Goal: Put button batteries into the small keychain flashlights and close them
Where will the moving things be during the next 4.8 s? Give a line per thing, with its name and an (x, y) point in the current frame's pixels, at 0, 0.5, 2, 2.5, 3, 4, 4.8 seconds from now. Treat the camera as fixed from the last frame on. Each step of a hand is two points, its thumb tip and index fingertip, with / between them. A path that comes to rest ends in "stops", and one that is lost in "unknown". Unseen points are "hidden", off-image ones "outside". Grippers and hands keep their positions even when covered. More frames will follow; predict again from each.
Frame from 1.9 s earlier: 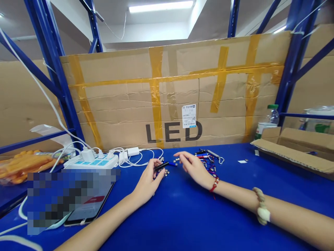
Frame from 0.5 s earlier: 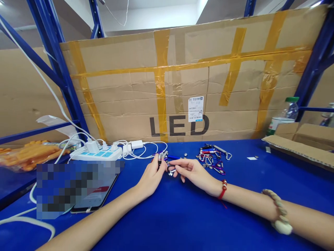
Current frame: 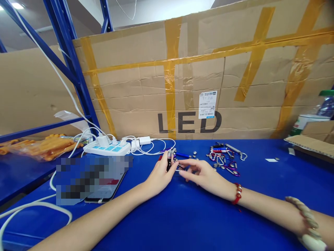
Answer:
black keychain flashlight: (169, 160) (172, 163) (175, 165) (171, 162) hidden (171, 163) (169, 162)
black carabiner clip: (182, 168) (186, 171) (189, 173) (185, 164) (185, 166) (186, 162) (183, 164)
left hand: (179, 161)/(175, 161) (180, 165)/(177, 161) (182, 168)/(181, 166) (182, 165)/(177, 164) unknown
right hand: (180, 172)/(174, 163) (182, 173)/(175, 167) (183, 174)/(182, 178) (186, 165)/(182, 167) (188, 165)/(183, 171) (188, 159)/(180, 157) (187, 164)/(177, 161)

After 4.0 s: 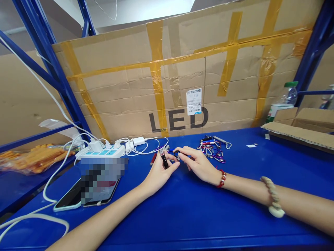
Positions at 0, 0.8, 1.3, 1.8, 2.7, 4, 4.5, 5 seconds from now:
black keychain flashlight: (164, 159) (162, 158) (163, 160) (165, 160) (172, 161) (176, 158) (175, 158) (174, 160)
black carabiner clip: (177, 156) (175, 159) (176, 162) (178, 165) (183, 169) stops
silver flashlight end cap: hidden (171, 160) (174, 164) (177, 167) (176, 174) stops
silver button battery: hidden hidden hidden hidden (188, 153) (179, 155) hidden hidden
left hand: (179, 162)/(173, 157) (177, 160)/(168, 157) (180, 164)/(169, 158) (182, 170)/(170, 156) (177, 160)/(175, 166) (180, 158)/(181, 159) (177, 159)/(178, 160) (179, 158)/(178, 162)
right hand: (179, 153)/(172, 152) (178, 158)/(169, 156) (177, 161)/(169, 161) (185, 155)/(179, 155) (189, 153)/(189, 155) (181, 157)/(181, 159) (180, 160)/(180, 157) (188, 153)/(183, 148)

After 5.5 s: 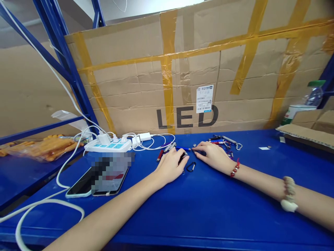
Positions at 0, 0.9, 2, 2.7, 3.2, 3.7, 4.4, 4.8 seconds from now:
left hand: (188, 156)/(186, 158) (188, 156)/(186, 160) (191, 160)/(191, 160) (188, 155)/(187, 151) (189, 160)/(188, 144) (184, 153)/(185, 155) (187, 153)/(188, 154) (185, 152)/(190, 151)
right hand: (196, 152)/(192, 150) (194, 153)/(196, 152) (189, 156)/(188, 157) (197, 150)/(192, 145) (188, 158)/(182, 154) (202, 147)/(201, 145) (198, 151)/(194, 151) (195, 154)/(193, 152)

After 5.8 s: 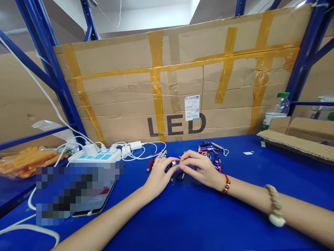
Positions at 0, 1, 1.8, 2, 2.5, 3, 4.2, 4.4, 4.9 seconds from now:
black keychain flashlight: (170, 166) (165, 162) (166, 162) (165, 162) (164, 160) (170, 166) (176, 168) (177, 170) (177, 171)
silver flashlight end cap: (172, 181) (171, 182) (174, 176) (176, 171) (177, 162) (184, 154) (182, 166) (182, 169) (183, 171)
left hand: (178, 164)/(181, 162) (172, 157)/(176, 159) (171, 159)/(170, 158) (170, 159)/(169, 158) (169, 156)/(172, 160) (178, 164)/(180, 165) (179, 167)/(183, 169) (178, 169)/(181, 173) (178, 171)/(179, 175)
right hand: (182, 166)/(178, 167) (172, 185)/(168, 182) (174, 179)/(175, 176) (177, 172)/(175, 172) (180, 164)/(175, 162) (183, 160)/(180, 152) (182, 168)/(184, 170) (183, 169)/(185, 174) (181, 171)/(189, 176)

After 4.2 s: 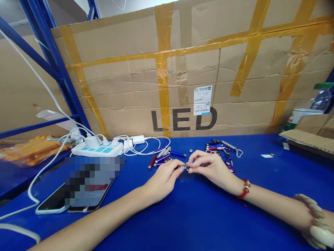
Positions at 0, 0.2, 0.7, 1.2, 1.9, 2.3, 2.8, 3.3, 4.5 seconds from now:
black keychain flashlight: (180, 168) (181, 171) (181, 172) (179, 169) (182, 167) (178, 162) (180, 165) (184, 175) (176, 166)
silver flashlight end cap: (187, 167) (187, 171) (187, 173) (185, 169) (187, 167) (183, 161) (184, 165) (188, 175) (184, 164)
left hand: (183, 168)/(187, 170) (183, 170)/(186, 174) (182, 173)/(183, 177) (182, 171)/(182, 173) (184, 170)/(191, 166) (180, 163)/(185, 161) (181, 166)/(190, 166) (184, 176)/(189, 178) (182, 166)/(185, 164)
right hand: (187, 170)/(189, 172) (188, 171)/(190, 177) (186, 174)/(195, 179) (186, 170)/(193, 175) (186, 167)/(192, 171) (186, 166)/(185, 157) (188, 166)/(186, 167) (189, 175)/(191, 180) (186, 166)/(189, 167)

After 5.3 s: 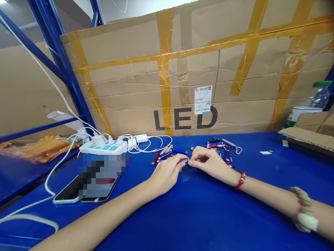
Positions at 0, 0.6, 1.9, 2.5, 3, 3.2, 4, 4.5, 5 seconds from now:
black keychain flashlight: (183, 161) (184, 163) (181, 165) (175, 160) (169, 157) (169, 156) (168, 154) (171, 158) (175, 162)
black carabiner clip: (192, 166) (192, 166) (192, 166) (192, 166) (189, 164) (190, 166) (188, 164) (186, 163) (190, 169)
silver flashlight end cap: (186, 160) (187, 164) (185, 164) (180, 158) (173, 152) (173, 151) (170, 149) (173, 154) (177, 158)
left hand: (183, 162)/(188, 161) (184, 164)/(186, 170) (184, 165)/(188, 164) (180, 158)/(183, 160) (178, 154)/(176, 152) (177, 154)/(174, 151) (180, 155)/(173, 156) (179, 157)/(176, 160) (182, 162)/(177, 165)
right hand: (187, 162)/(191, 165) (193, 163)/(191, 167) (186, 166)/(191, 168) (188, 166)/(188, 156) (186, 168)/(185, 163) (186, 168)/(185, 165) (186, 165)/(186, 165) (186, 167)/(181, 158) (185, 170)/(186, 171)

